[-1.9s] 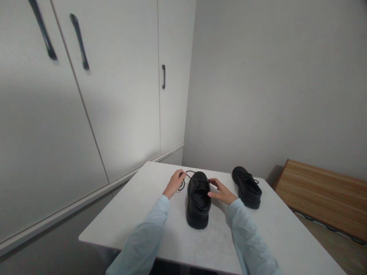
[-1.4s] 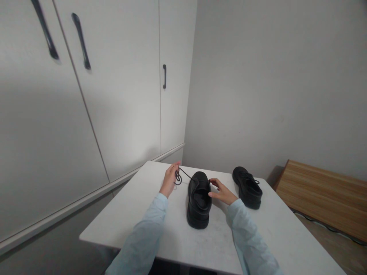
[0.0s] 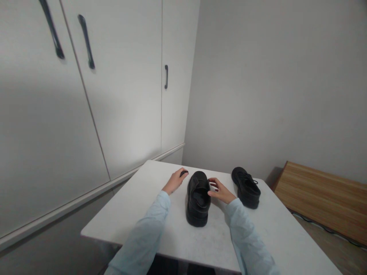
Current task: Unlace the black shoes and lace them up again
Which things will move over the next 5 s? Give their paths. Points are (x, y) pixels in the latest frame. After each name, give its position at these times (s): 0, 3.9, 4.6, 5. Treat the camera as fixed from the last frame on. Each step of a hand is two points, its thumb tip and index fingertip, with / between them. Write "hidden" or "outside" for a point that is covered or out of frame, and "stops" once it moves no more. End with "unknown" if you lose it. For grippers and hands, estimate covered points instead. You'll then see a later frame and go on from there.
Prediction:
black shoelace: (183, 173) (160, 175) stops
gray felt insole: hidden hidden (213, 186) (212, 198)
right hand: (207, 193)/(208, 181) (209, 191)/(207, 181) (208, 192)/(208, 176) (206, 193)/(205, 190)

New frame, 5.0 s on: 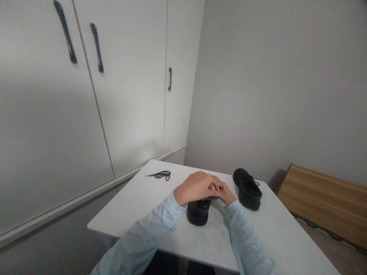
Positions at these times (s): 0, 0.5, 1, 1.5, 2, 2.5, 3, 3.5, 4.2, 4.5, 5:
black leather shoe: (198, 208) (198, 208) (198, 208) (198, 208) (198, 208) (198, 208) (198, 208) (198, 208) (199, 192) stops
gray felt insole: (212, 198) (214, 186) (237, 194) (209, 190) (202, 183) (194, 181) (167, 175) (163, 179) stops
left hand: (219, 194)/(218, 191) (202, 182)/(193, 196) (206, 182)/(208, 202) (205, 184)/(202, 187) (196, 180)/(196, 180) (190, 178)/(188, 178) (161, 172)/(163, 174) (158, 178)/(156, 178) (208, 219)/(205, 207) (206, 216)/(206, 208) (199, 210)/(199, 206)
right hand: (207, 193)/(206, 190) (214, 189)/(215, 191) (232, 190)/(224, 187) (215, 185)/(212, 181) (212, 182)/(208, 180) (209, 183)/(208, 181) (209, 183)/(207, 182) (209, 183)/(207, 182) (209, 184)/(207, 182) (213, 179)/(209, 180) (210, 186)/(207, 184)

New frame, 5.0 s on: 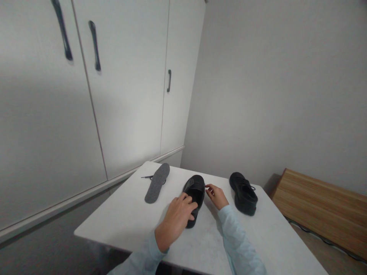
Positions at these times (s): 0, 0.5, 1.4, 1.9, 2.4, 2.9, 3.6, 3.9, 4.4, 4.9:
black leather shoe: (194, 196) (176, 180) (159, 177) (157, 180) stops
black leather shoe: (244, 194) (244, 194) (244, 194) (244, 194) (244, 194) (238, 193) (228, 193) (208, 195) (190, 202) (189, 204)
left hand: (195, 215)/(195, 211) (173, 194)/(176, 192) (155, 192)/(158, 185) (199, 200)/(199, 200) (191, 197)/(193, 199) (190, 196)/(191, 199) (189, 194)/(191, 196) (190, 192)/(192, 193) (193, 187)/(195, 182) (197, 195)/(199, 187)
right hand: (207, 190)/(204, 188) (208, 195)/(204, 193) (211, 199)/(203, 194) (210, 200)/(202, 197) (212, 195)/(205, 193) (245, 200)/(246, 192) (233, 200)/(232, 196) (215, 206)/(214, 203) (196, 222)/(195, 220) (199, 221)/(197, 217)

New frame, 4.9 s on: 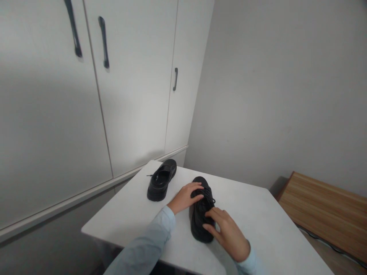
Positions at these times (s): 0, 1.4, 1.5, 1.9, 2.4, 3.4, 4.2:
black shoelace: (209, 197) (210, 195) (211, 194) (215, 192) (217, 202) (192, 182) (205, 195)
left hand: (203, 196)/(205, 188) (203, 201)/(205, 188) (203, 201)/(205, 189) (203, 201)/(205, 189) (203, 200)/(205, 190) (185, 174)/(185, 177) (203, 197)/(206, 194)
right hand: (205, 224)/(204, 220) (212, 194)/(213, 198) (214, 193)/(214, 197) (228, 185)/(228, 191) (223, 186)/(225, 189) (209, 198)/(207, 196) (208, 197)/(207, 197)

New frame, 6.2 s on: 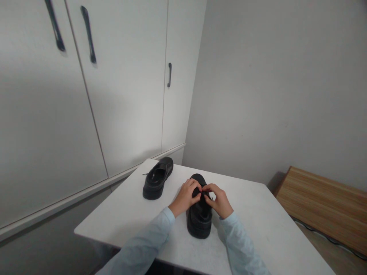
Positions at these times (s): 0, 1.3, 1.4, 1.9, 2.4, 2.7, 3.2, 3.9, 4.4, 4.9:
black shoelace: (202, 192) (202, 190) (205, 190) (215, 207) (203, 195) (202, 194) (204, 193) (207, 193) (212, 188) (212, 188)
left hand: (199, 194)/(202, 191) (200, 194)/(201, 191) (200, 194)/(201, 192) (202, 201)/(201, 196) (195, 182)/(196, 194) (196, 187)/(201, 185) (199, 190)/(203, 187) stops
right hand: (206, 195)/(202, 191) (207, 188)/(207, 189) (214, 184)/(213, 186) (225, 181)/(224, 185) (205, 190)/(206, 192) (203, 190)/(205, 192) (204, 187)/(205, 190) (207, 189)/(209, 184) (221, 183)/(222, 181) (220, 183)/(222, 182)

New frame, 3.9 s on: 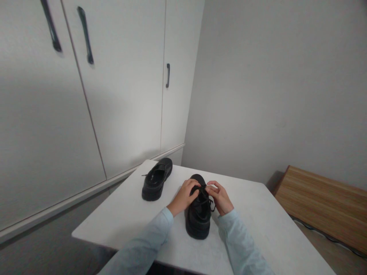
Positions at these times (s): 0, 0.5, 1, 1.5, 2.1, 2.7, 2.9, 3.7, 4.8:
black shoelace: (206, 193) (212, 189) (211, 188) (213, 184) (201, 191) (201, 190) (200, 189) (199, 187) (197, 186)
left hand: (198, 191)/(202, 187) (199, 191)/(201, 187) (199, 191)/(202, 188) (199, 191)/(202, 188) (198, 190)/(197, 190) (198, 188)/(197, 189) (197, 187)/(197, 189) (197, 186)/(194, 185) (193, 190)/(194, 186)
right hand: (207, 189)/(209, 185) (220, 183)/(221, 182) (219, 183)/(221, 182) (222, 183)/(222, 183) (205, 195)/(204, 182) stops

